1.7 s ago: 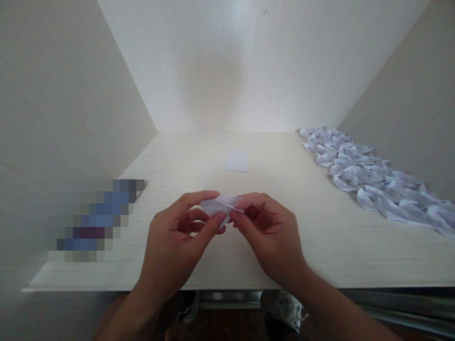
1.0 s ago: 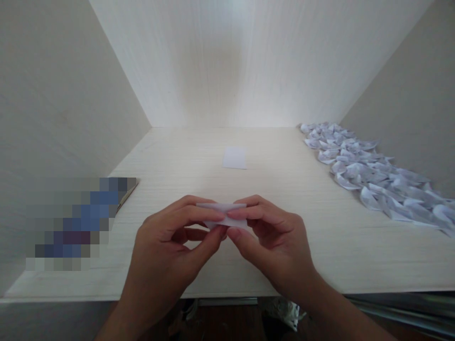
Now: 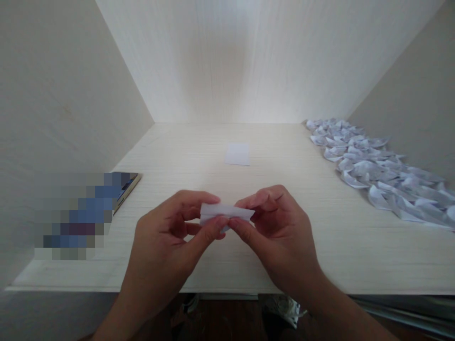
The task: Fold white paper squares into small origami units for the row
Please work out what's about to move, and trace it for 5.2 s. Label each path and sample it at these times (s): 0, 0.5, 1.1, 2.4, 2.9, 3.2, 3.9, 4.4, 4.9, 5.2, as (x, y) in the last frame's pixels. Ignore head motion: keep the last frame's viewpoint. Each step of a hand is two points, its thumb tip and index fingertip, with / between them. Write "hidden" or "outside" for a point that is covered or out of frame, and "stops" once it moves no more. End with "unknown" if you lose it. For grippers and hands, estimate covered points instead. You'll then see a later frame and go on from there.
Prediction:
folded white paper: (226, 213) (225, 216) (225, 215) (226, 210) (238, 211) (237, 217) (234, 223) (231, 221) (229, 225) (232, 223)
left hand: (228, 216)/(219, 202) (228, 217)/(209, 188) (224, 212)/(209, 191) (220, 203)/(211, 200) (222, 208)/(224, 209) (218, 216)/(220, 212) (231, 233)/(228, 224) (231, 232)/(222, 232) (227, 228)/(217, 236) (226, 226)/(219, 235)
right hand: (228, 217)/(249, 207) (228, 216)/(235, 208) (229, 214)/(243, 210) (226, 218)/(228, 212) (241, 198)/(242, 208) (241, 201)/(243, 211) (234, 213)/(236, 225) (233, 216)/(231, 210) (242, 222)/(234, 219) (244, 210)/(241, 213)

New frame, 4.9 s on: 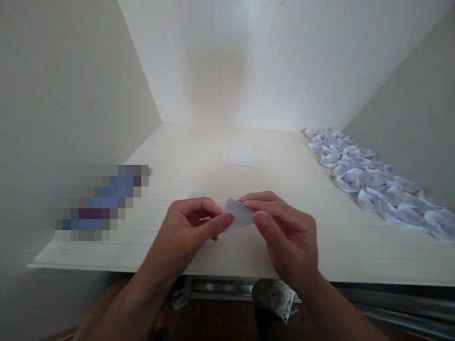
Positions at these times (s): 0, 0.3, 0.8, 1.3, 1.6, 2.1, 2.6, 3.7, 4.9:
folded white paper: (238, 213) (240, 212) (234, 214) (241, 214) (239, 219) (239, 239) (236, 245) (233, 227) (238, 212)
left hand: (235, 217)/(226, 224) (234, 215)/(228, 224) (230, 217)/(228, 222) (233, 233)/(235, 220) (220, 222)/(235, 221) (229, 230)/(225, 234) (218, 241)/(228, 254) (203, 223)/(222, 230) (233, 224)/(236, 223)
right hand: (251, 209)/(245, 206) (252, 201)/(249, 204) (239, 209)/(249, 202) (248, 208)/(253, 196) (247, 208)/(250, 196) (240, 220)/(236, 207) (236, 226)/(233, 212) (255, 214)/(249, 215) (243, 223)/(245, 221)

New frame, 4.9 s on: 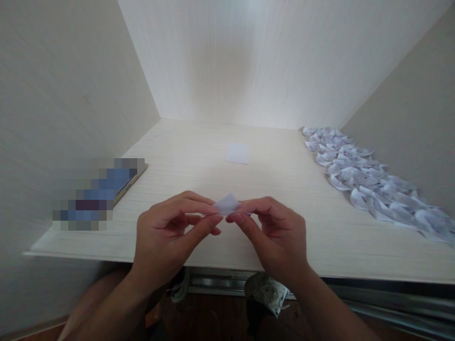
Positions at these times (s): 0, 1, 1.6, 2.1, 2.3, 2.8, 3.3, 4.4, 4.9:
folded white paper: (227, 206) (226, 197) (239, 180) (250, 179) (250, 181) (250, 188) (247, 194) (238, 199) (243, 210)
left hand: (221, 217)/(222, 215) (218, 200)/(207, 196) (236, 179)/(215, 173) (246, 179)/(234, 178) (247, 180)/(232, 174) (249, 189)/(234, 175) (242, 195)/(239, 192) (233, 196)/(230, 208) (237, 209)/(231, 221)
right hand: (231, 216)/(233, 214) (230, 203)/(250, 201) (246, 186)/(254, 186) (255, 188)/(262, 189) (255, 189)/(265, 188) (257, 191)/(266, 188) (255, 192)/(255, 201) (245, 199)/(242, 210) (236, 213)/(248, 229)

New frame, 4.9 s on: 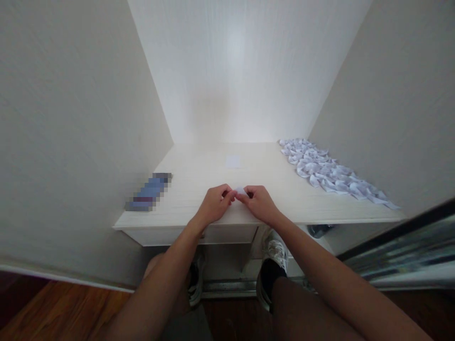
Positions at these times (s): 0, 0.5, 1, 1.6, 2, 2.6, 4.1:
folded white paper: (240, 191) (238, 193) (240, 194) (243, 184) (250, 175) (241, 165) (242, 166)
left hand: (235, 190)/(233, 200) (236, 189)/(234, 197) (241, 192)/(238, 200) (246, 187)/(239, 177) (256, 175)/(252, 174) (237, 161)/(234, 158) (243, 165)/(239, 162)
right hand: (235, 194)/(244, 203) (239, 192)/(241, 202) (243, 191)/(244, 200) (244, 177)/(241, 176) (249, 176)/(250, 180) (243, 165)/(245, 176) (243, 169)/(244, 181)

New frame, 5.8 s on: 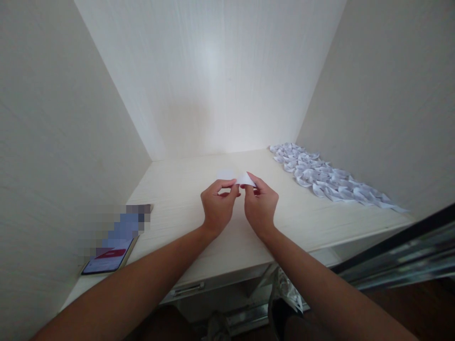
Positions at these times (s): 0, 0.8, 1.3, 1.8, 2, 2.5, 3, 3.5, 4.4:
folded white paper: (244, 179) (241, 179) (241, 183) (244, 185) (244, 186) (237, 186) (238, 187) (239, 188) (243, 187)
left hand: (238, 182)/(237, 180) (236, 182)/(234, 181) (238, 183)/(238, 181) (244, 183)/(243, 182) (244, 186)/(236, 181) (241, 186)/(236, 182) (242, 185)/(236, 182) (244, 185)/(236, 182) (250, 194)/(240, 188)
right hand: (248, 182)/(243, 171) (245, 182)/(237, 182) (246, 182)/(242, 178) (243, 181)/(240, 183) (239, 184)/(242, 187) (239, 187)/(241, 187) (240, 187)/(239, 187) (237, 188)/(239, 189) (242, 187)/(245, 192)

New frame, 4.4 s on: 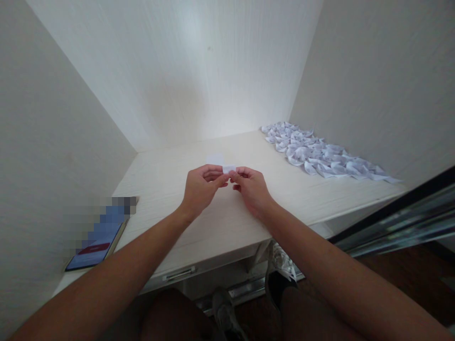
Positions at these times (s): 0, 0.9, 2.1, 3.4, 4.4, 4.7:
folded white paper: (228, 170) (229, 168) (228, 171) (218, 175) (228, 170) (225, 170)
left hand: (236, 177)/(226, 171) (225, 170)/(226, 174) (225, 172)/(225, 177) (230, 174)/(227, 179) (228, 171)/(228, 176) (224, 169)/(218, 167)
right hand: (227, 170)/(231, 175) (224, 171)/(226, 178) (223, 175)/(226, 183) (217, 180)/(222, 191) (225, 175)/(229, 183) (227, 171)/(230, 167)

